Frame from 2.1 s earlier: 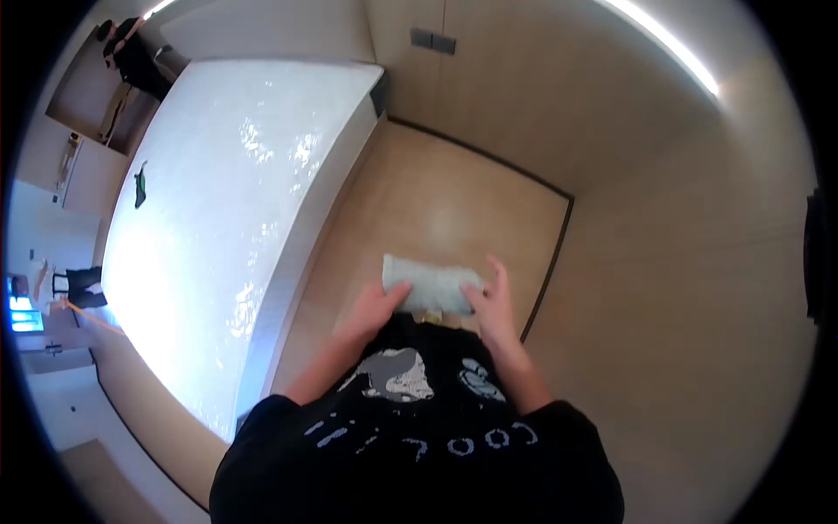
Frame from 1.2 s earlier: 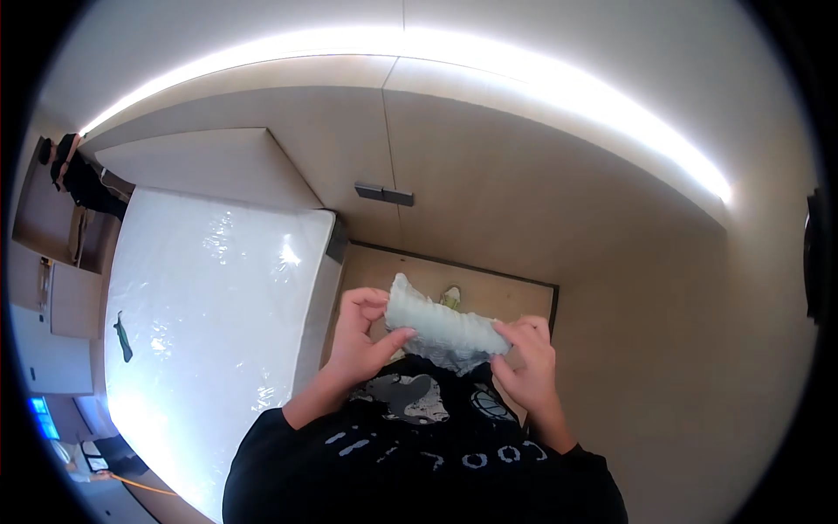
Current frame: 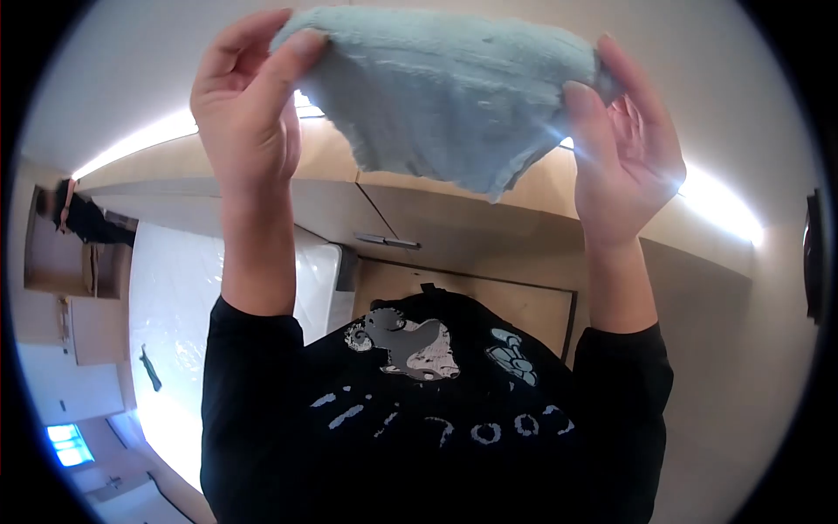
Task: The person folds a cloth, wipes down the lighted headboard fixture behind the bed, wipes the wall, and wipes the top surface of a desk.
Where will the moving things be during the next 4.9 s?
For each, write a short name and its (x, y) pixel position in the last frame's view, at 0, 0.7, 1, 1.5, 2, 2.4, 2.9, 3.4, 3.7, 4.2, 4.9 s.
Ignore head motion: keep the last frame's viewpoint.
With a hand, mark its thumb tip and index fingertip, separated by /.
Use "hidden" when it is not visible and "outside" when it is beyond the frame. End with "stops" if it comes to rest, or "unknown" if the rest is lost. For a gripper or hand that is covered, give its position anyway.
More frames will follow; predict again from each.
light green cloth: (443, 94) (376, 111) (369, 109) (412, 218) (402, 157) (380, 151) (389, 159) (359, 161) (370, 152) (299, 160) (370, 166)
left hand: (296, 45)/(279, 6) (254, 59)/(218, 48) (243, 61)/(195, 54) (333, 223)/(241, 220) (333, 124)/(314, 101) (315, 155)/(310, 146) (349, 206)/(336, 183) (303, 206)/(304, 193) (326, 189)/(348, 148) (272, 142)/(225, 88) (395, 209)/(396, 165)
right hand: (581, 96)/(610, 44) (456, 116)/(494, 54) (438, 114)/(488, 37) (454, 276)/(478, 236) (489, 165)/(481, 113) (460, 123)/(436, 118) (489, 108)/(452, 102) (422, 181)/(414, 169) (413, 228)/(410, 181) (351, 238)/(381, 149) (412, 239)/(412, 216)

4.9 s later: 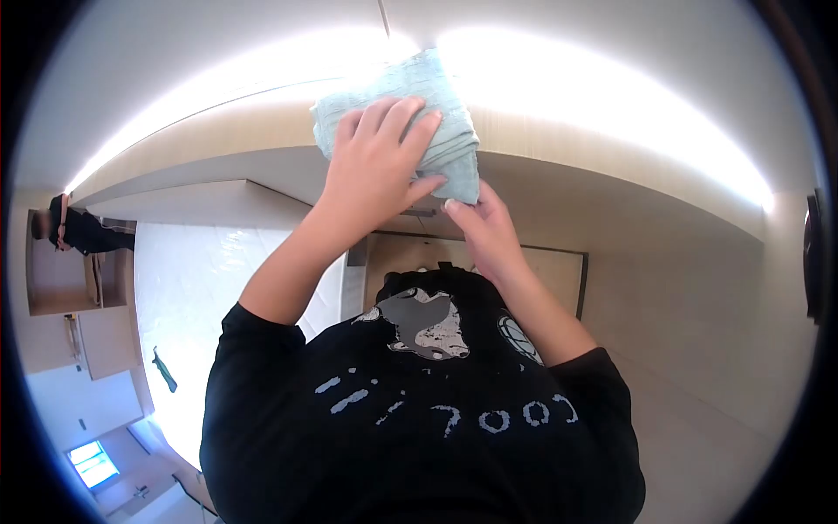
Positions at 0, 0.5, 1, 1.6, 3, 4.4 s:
light green cloth: (403, 124) (408, 122) (432, 166) (478, 260) (413, 162) (170, 151)
left hand: (436, 169)/(439, 121) (458, 144)/(464, 118) (355, 125)/(350, 107) (453, 265)/(468, 247) (350, 125)/(325, 106) (174, 128)/(164, 129)
right hand: (452, 201)/(448, 177) (478, 186)/(464, 179) (494, 212)/(471, 204) (490, 267)/(457, 263) (482, 140)/(502, 121) (439, 94)/(455, 76)

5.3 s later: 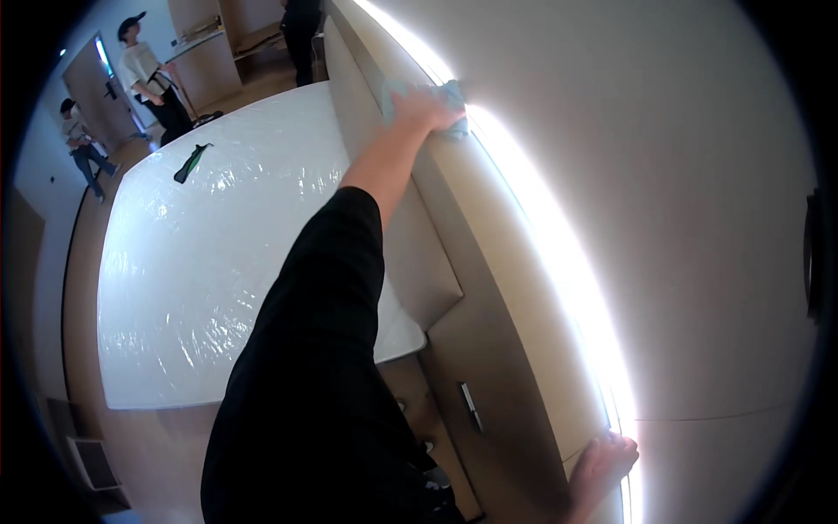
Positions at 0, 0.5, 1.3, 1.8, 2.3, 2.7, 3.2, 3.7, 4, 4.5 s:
light green cloth: (426, 109) (480, 203) (437, 118) (412, 65) (385, 16) (379, 1) (391, 22) (437, 68) (524, 172) (550, 197)
left hand: (463, 110)/(443, 88) (523, 226)/(503, 179) (469, 111)/(449, 92) (437, 57)/(420, 47) (405, 8)/(394, 5) outside (411, 19)/(410, 12) (462, 76)/(473, 59) (557, 209)/(574, 182) (589, 236)/(598, 197)
right hand: (594, 442)/(609, 435) (555, 460)/(588, 428) (516, 371)/(534, 306) (463, 214)/(472, 161) (423, 93)/(431, 76) (425, 73)/(425, 71) (408, 55)/(409, 47) (472, 157)/(464, 130) (585, 326)/(596, 253) (582, 316)/(604, 245)

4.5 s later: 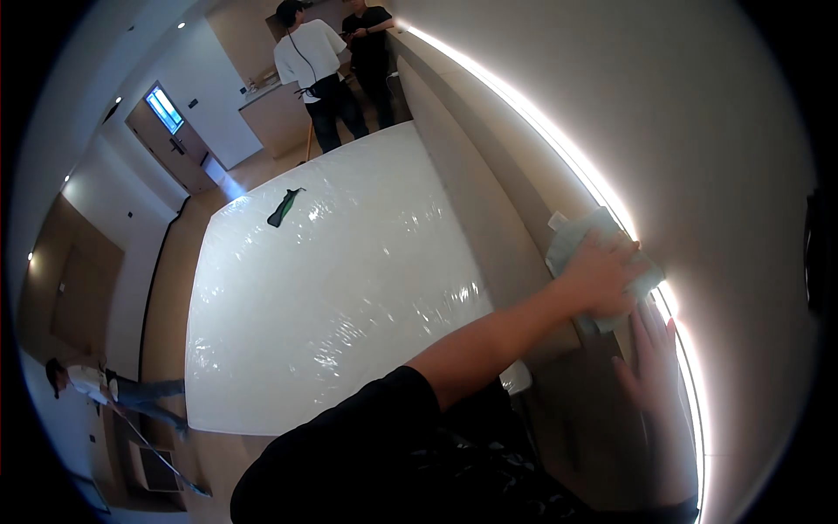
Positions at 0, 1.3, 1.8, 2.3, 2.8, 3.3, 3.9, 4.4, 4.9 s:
light green cloth: (602, 269) (731, 461) (749, 441) (749, 417) (738, 462) (723, 483) (718, 485) (713, 484) (693, 395)
left hand: (631, 300)/(641, 263) (736, 476)/(757, 444) unknown

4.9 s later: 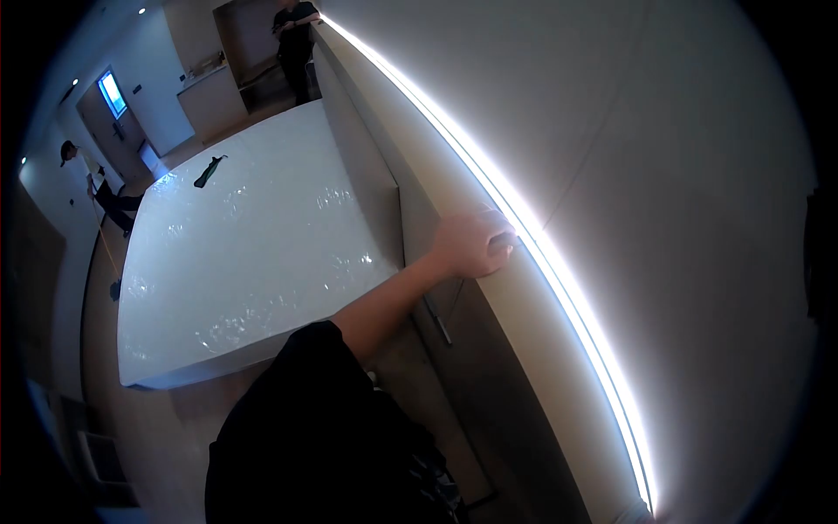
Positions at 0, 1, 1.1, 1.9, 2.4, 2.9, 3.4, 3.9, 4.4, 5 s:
light green cloth: (620, 519) (392, 139) (382, 122) (355, 77) (337, 62) (332, 49) (332, 54) (337, 70) (355, 101) (361, 119)

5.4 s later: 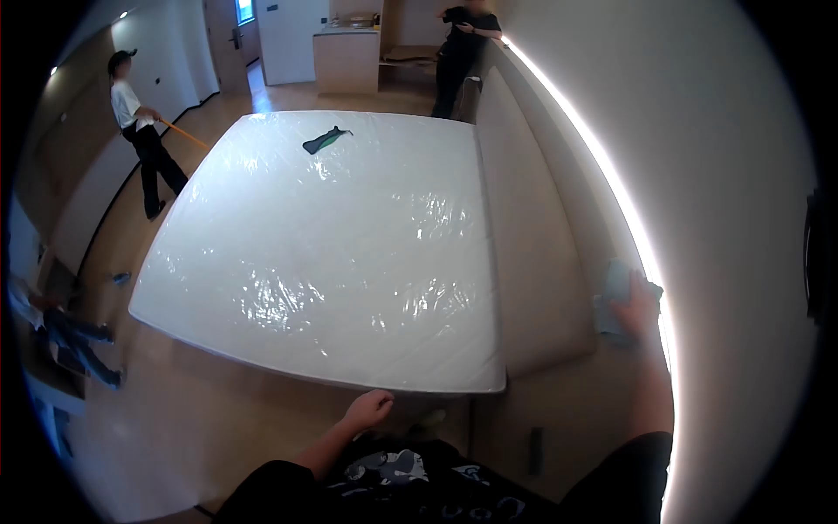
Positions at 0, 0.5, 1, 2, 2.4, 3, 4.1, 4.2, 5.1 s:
light green cloth: (625, 304) (631, 470) outside hidden outside (639, 422) (577, 162) (570, 144) (583, 105)
left hand: (390, 404)/(389, 399) (318, 436)/(316, 431) (364, 445)/(363, 436) (466, 517)/(469, 509) (467, 517)/(468, 508) (419, 455)/(416, 451) (404, 335)/(400, 339) (419, 305)/(413, 310) (579, 130)/(582, 119)
right hand: (616, 306)/(636, 271) (624, 467)/(658, 445) outside unknown

